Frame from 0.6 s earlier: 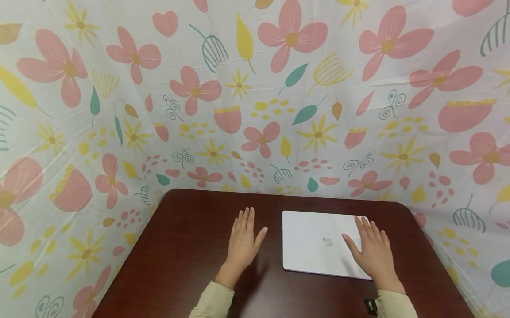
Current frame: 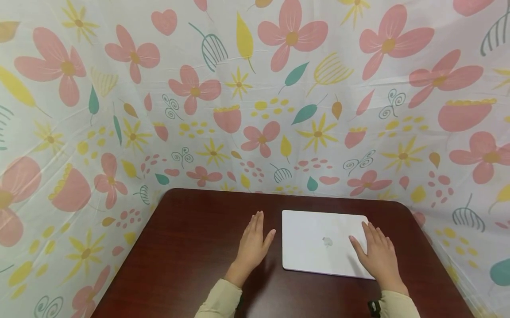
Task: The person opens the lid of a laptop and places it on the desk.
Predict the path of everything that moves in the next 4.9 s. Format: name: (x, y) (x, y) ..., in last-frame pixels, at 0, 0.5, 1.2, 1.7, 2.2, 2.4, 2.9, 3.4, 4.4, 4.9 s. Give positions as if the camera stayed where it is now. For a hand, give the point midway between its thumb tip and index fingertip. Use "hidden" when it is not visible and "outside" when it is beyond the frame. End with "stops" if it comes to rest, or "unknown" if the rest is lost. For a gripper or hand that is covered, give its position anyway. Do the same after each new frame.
silver laptop: (327, 242) (327, 242) (327, 242) (327, 242) (327, 243) (327, 243) (325, 242) (321, 242) (305, 241) (295, 241)
left hand: (276, 221) (281, 227) (287, 237) (293, 242) (295, 246) (295, 246) (293, 245) (288, 245) (271, 242) (263, 243)
right hand: (365, 231) (369, 236) (376, 242) (377, 243) (379, 244) (379, 242) (377, 242) (373, 242) (356, 243) (346, 243)

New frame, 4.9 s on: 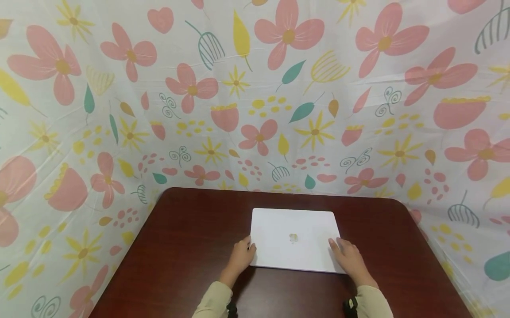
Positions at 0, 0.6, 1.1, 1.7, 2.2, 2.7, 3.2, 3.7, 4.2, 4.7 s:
silver laptop: (293, 238) (286, 238) (280, 238) stops
left hand: (262, 242) (253, 244) (248, 242) (246, 244) (247, 247) (249, 255) (246, 254) stops
right hand: (343, 240) (335, 240) (329, 241) (328, 241) (327, 247) (324, 263) (329, 264) (330, 263) (332, 260) (334, 258)

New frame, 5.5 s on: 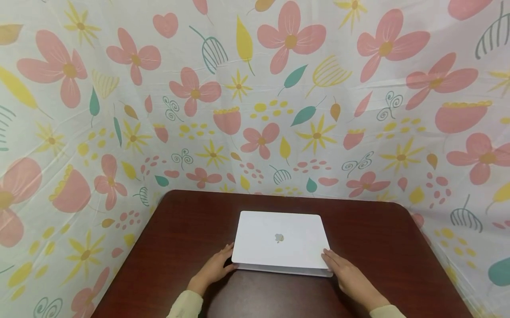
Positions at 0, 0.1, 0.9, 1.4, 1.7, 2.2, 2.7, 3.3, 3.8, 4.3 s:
silver laptop: (280, 241) (280, 241) (281, 240) (281, 238) (281, 237) (282, 234) (282, 230) (282, 225) stops
right hand: (336, 261) (336, 260) (336, 247) (337, 232) (336, 221) (337, 203) (336, 192) (332, 178) (332, 170) (331, 170)

